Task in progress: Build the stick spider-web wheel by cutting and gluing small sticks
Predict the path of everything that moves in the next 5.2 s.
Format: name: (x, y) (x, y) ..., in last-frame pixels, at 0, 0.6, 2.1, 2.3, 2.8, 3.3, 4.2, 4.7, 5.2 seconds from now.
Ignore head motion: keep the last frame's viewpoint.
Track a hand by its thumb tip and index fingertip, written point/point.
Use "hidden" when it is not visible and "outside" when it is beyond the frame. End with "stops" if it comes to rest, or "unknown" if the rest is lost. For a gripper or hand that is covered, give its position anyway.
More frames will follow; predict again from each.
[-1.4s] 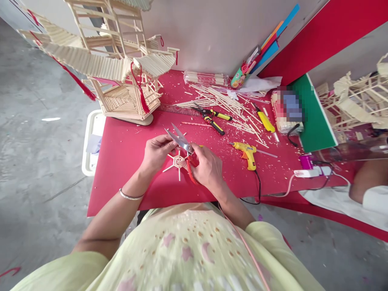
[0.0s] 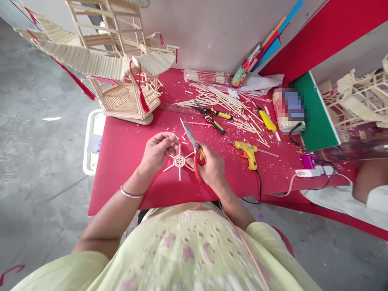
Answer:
scissors with red and yellow handles: (196, 148) (201, 136) (188, 151) (189, 152) (189, 153) (207, 134) stops
thin wooden stick: (176, 138) (182, 144) (171, 137) (172, 137) (173, 137) (179, 142) hidden hidden hidden
left hand: (176, 137)/(173, 138) (185, 147)/(182, 145) (178, 140)/(175, 142) (179, 141)/(176, 142) (178, 141)/(176, 142) (181, 142)/(180, 144) (186, 150)/(185, 151) (177, 150)/(180, 150) (179, 154)/(184, 153)
right hand: (189, 158)/(196, 144) (186, 140)/(189, 128) (180, 161)/(188, 146) (181, 161)/(186, 148) (183, 160)/(187, 151) (208, 140)/(212, 129) (184, 156)/(188, 157) (185, 155)/(186, 156) (186, 158)/(187, 159)

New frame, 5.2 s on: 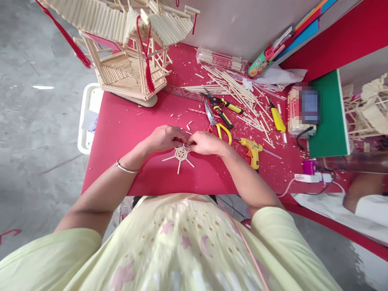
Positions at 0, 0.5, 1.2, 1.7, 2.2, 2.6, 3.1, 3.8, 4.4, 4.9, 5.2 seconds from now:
yellow hot glue gun: (253, 149) (253, 149) (253, 149) (253, 149) (253, 149) (253, 149) (278, 150) (213, 142) (220, 140) (211, 143) (209, 144)
short cut stick piece: (185, 145) (185, 145) (189, 146) (193, 146) hidden hidden hidden hidden (176, 139) (181, 143) (181, 143)
left hand: (182, 144)/(187, 143) (181, 143)/(186, 144) (182, 143)/(182, 141) (192, 146)/(193, 147) (185, 129)/(180, 127) (186, 134)/(180, 135) (181, 141)/(178, 142) (180, 142)/(176, 143) (179, 140)/(175, 141) (183, 145)/(179, 143) (183, 146)/(179, 144)
right hand: (188, 149)/(189, 150) (188, 148)/(188, 152) (195, 146)/(195, 149) (194, 146)/(192, 150) (195, 161)/(194, 159) (253, 160)/(260, 154) (259, 157)/(263, 153) (219, 151)/(217, 149) (217, 153)/(222, 151) (207, 151)/(215, 150) (205, 151)/(213, 151)

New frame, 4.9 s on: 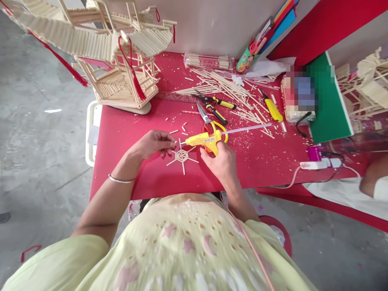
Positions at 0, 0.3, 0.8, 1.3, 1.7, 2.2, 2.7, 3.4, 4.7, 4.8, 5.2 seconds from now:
left hand: (179, 146)/(175, 144) (179, 146)/(175, 145) (180, 146)/(177, 146) (179, 144)/(176, 144) (177, 142)/(175, 144) (177, 138)/(174, 142) (176, 136)/(172, 142) (178, 135)/(170, 141) (175, 135)/(174, 135) stops
right hand: (203, 149)/(211, 147) (201, 150)/(209, 148) (201, 148)/(208, 146) (202, 150)/(209, 149) (201, 150)/(207, 147) (201, 147)/(208, 146) (201, 146)/(207, 145) (203, 146)/(209, 141) stops

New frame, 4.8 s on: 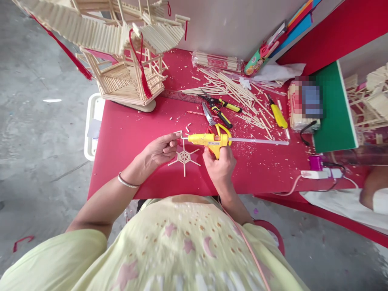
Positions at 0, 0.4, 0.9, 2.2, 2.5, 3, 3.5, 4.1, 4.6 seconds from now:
yellow hot glue gun: (212, 142) (212, 142) (212, 142) (218, 139) (217, 140) (217, 141) (226, 152) (219, 158) (205, 147)
short cut stick piece: (184, 138) (184, 138) (184, 138) (186, 136) (186, 138) (186, 138) (184, 143) (181, 146) (181, 147)
left hand: (179, 136)/(178, 136) (180, 136)/(178, 137) (180, 136)/(177, 137) (185, 139)/(183, 141) (186, 141)/(183, 143) (186, 141)/(184, 142) (185, 146)/(183, 145) (182, 148)/(181, 148) (182, 145)/(181, 146)
right hand: (208, 148)/(215, 142) (208, 149)/(214, 143) (209, 149)/(214, 144) (213, 147)/(219, 142) (213, 148)/(218, 145) (214, 148)/(218, 146) (214, 163)/(228, 164) (217, 165)/(221, 169) (200, 154)/(210, 151)

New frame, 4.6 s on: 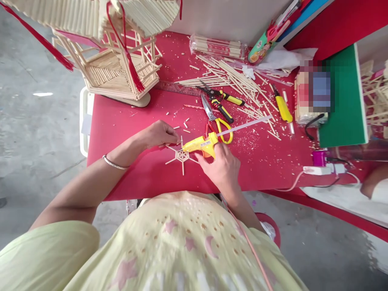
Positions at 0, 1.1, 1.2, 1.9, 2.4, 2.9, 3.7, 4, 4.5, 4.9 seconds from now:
yellow hot glue gun: (204, 145) (201, 145) (201, 145) (206, 144) (238, 153) stops
left hand: (179, 143)/(178, 144) (179, 143)/(179, 145) (179, 144)/(180, 145) (176, 145)/(178, 147) (176, 149)/(177, 152) (176, 149)/(176, 152) (178, 150)/(174, 154) stops
right hand: (199, 153)/(210, 148) (206, 153)/(207, 147) (206, 152)/(207, 146) (209, 152)/(212, 148) (233, 158)/(243, 159) (184, 171)/(188, 171) (186, 169)/(188, 169) stops

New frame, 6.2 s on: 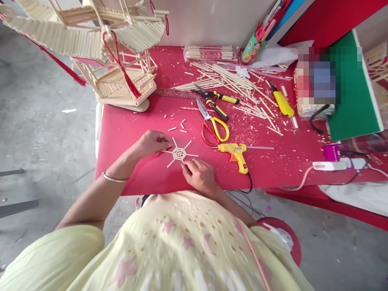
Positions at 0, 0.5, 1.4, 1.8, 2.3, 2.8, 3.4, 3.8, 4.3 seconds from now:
left hand: (173, 146)/(169, 147) (159, 143)/(165, 144) (160, 123)/(163, 123) (171, 130)/(170, 128) (163, 127)/(166, 123) (171, 129)/(169, 130) (172, 131)/(171, 132) stops
right hand: (184, 165)/(185, 166) (184, 167)/(183, 165) (184, 171)/(187, 170) (184, 172)/(185, 172) (190, 164)/(190, 163) (191, 160)/(191, 155) (189, 162)/(189, 160) stops

